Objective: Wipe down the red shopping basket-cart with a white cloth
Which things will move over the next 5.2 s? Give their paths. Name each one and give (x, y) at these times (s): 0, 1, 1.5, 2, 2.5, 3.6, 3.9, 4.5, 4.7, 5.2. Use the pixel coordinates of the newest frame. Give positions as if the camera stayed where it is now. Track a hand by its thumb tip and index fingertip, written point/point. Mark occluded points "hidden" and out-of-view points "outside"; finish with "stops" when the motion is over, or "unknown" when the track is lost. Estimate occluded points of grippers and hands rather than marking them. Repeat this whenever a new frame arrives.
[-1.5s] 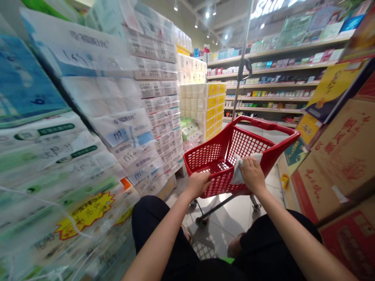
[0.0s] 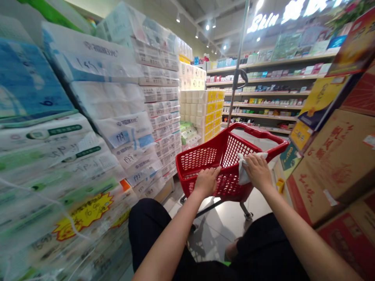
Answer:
white cloth: (250, 167) (229, 173) (243, 169) (256, 164) (231, 172) (231, 174) (217, 179) (223, 178) (220, 180) (231, 177)
left hand: (217, 181)/(221, 167) (221, 186)/(222, 171) (222, 185)/(223, 169) (222, 186)/(223, 169) (223, 186)/(224, 171) (209, 183)/(205, 182) (210, 183)/(207, 182) (213, 185)/(210, 181) (213, 185)/(209, 180) (216, 185)/(213, 180)
right hand: (246, 165)/(244, 158) (226, 175)/(223, 167) (239, 168)/(236, 161) (254, 162)/(251, 155) (232, 176)/(226, 167) (230, 175)/(225, 168) (219, 182)/(212, 174) (225, 183)/(218, 174) (224, 183)/(216, 175) (231, 178)/(226, 170)

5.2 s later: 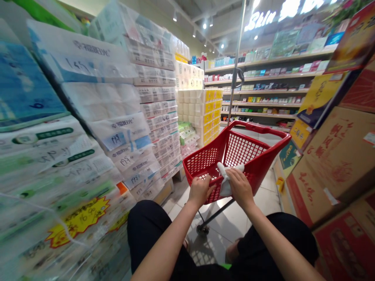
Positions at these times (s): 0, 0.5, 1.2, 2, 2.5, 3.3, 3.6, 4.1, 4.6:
white cloth: (229, 178) (230, 180) (237, 176) (226, 184) (217, 188) (220, 188) (225, 184) (214, 185) (235, 179)
left hand: (214, 186)/(210, 181) (216, 186)/(211, 183) (215, 191)/(214, 188) stops
right hand: (229, 179)/(224, 171) (240, 177)/(241, 172) (243, 174)/(245, 170) (230, 184)/(231, 179) (213, 197)/(214, 187) (215, 196)/(217, 188) (236, 179)/(236, 174) (214, 196)/(215, 187) (238, 177)/(245, 172)

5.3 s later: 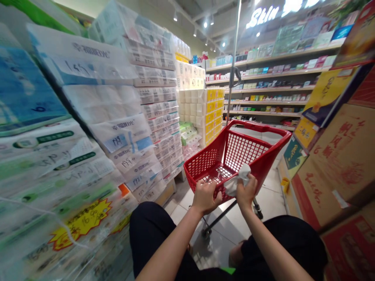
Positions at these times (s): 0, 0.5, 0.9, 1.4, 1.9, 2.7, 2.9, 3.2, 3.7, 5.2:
red shopping cart: (233, 161) (233, 161) (232, 161) (232, 163) (234, 162) (230, 159) (227, 159) (225, 161) (218, 159) (216, 160)
white cloth: (237, 180) (222, 188) (240, 183) (232, 186) (219, 192) (219, 199) (226, 200) (239, 201) (221, 198) (220, 202)
left hand: (220, 192)/(217, 190) (220, 192)/(217, 187) (221, 192)/(217, 184) (223, 193)/(216, 176) (220, 194)/(217, 177) (219, 193)/(215, 185) (223, 197)/(221, 186) (212, 189)/(209, 185) (216, 188)/(214, 186) (220, 192)/(217, 190)
right hand: (241, 179)/(246, 174) (226, 186)/(221, 179) (244, 175)/(239, 168) (237, 181)/(230, 174) (222, 192)/(214, 185) (223, 199)/(215, 190) (230, 198)/(222, 190) (241, 195)/(237, 190) (224, 195)/(217, 183) (226, 200)/(219, 184)

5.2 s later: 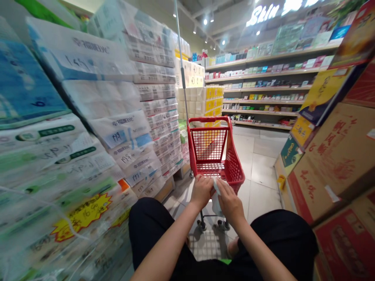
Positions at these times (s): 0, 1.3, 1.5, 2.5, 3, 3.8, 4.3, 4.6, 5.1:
white cloth: (217, 196) (238, 192) (225, 192) (220, 184) (205, 181) (222, 184) (208, 180) (205, 168) (208, 181)
left hand: (217, 187)/(214, 185) (225, 187)/(222, 182) (227, 188)/(226, 175) (227, 184)/(225, 178) (209, 181)/(211, 179) (225, 189)/(227, 179) (207, 179)/(208, 177) (197, 159)/(199, 157) (216, 178)/(218, 173)
right hand: (223, 194)/(216, 180) (241, 186)/(240, 173) (228, 186)/(225, 174) (231, 174)/(231, 180) (236, 175)/(236, 180) stops

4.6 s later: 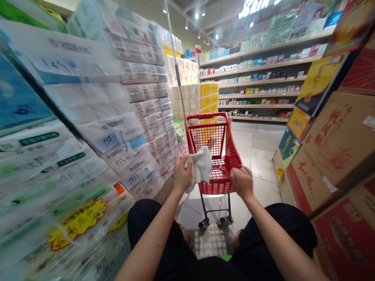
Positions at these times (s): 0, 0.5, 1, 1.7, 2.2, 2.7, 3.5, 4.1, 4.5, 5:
red shopping cart: (213, 154) (213, 153) (213, 154) (213, 153) (215, 154) (216, 153) (215, 155) (208, 155) (203, 157) (201, 157)
white cloth: (199, 167) (203, 179) (204, 181) (211, 185) (207, 185) (221, 190) (214, 178) (228, 180) (233, 185) (197, 168)
left hand: (191, 158)/(193, 155) (210, 177)/(213, 170) (219, 183)/(220, 178) (226, 181)/(223, 181) (214, 183)/(210, 180) (227, 183)/(223, 182) (218, 173)/(219, 171) (231, 173)/(229, 170) (236, 180)/(239, 175) (202, 164)/(202, 162)
right hand: (233, 172)/(233, 178) (234, 172)/(234, 178) (235, 173)/(234, 177) (233, 173)/(233, 178) (237, 172)/(237, 177) (229, 173)/(229, 179) (237, 174)/(242, 181) (239, 171)/(239, 178) (241, 170)/(241, 178) (242, 169)/(241, 178)

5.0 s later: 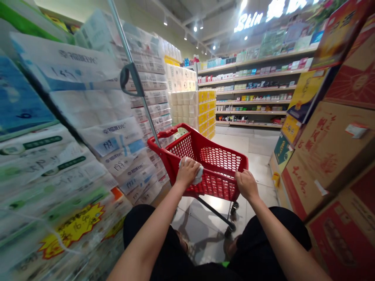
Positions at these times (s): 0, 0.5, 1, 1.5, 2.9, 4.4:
red shopping cart: (199, 162) (203, 160) (208, 160) stops
white cloth: (195, 172) (229, 185) (210, 174) (212, 173) (188, 160) (205, 169)
left hand: (199, 168)/(200, 166) (232, 181)/(237, 177) (212, 168)/(215, 166) (215, 172)/(219, 166) (193, 162)/(194, 156) (204, 172)/(210, 162)
right hand: (238, 173)/(237, 181) (241, 174)/(240, 181) (248, 172)/(247, 180) (230, 174)/(234, 178) stops

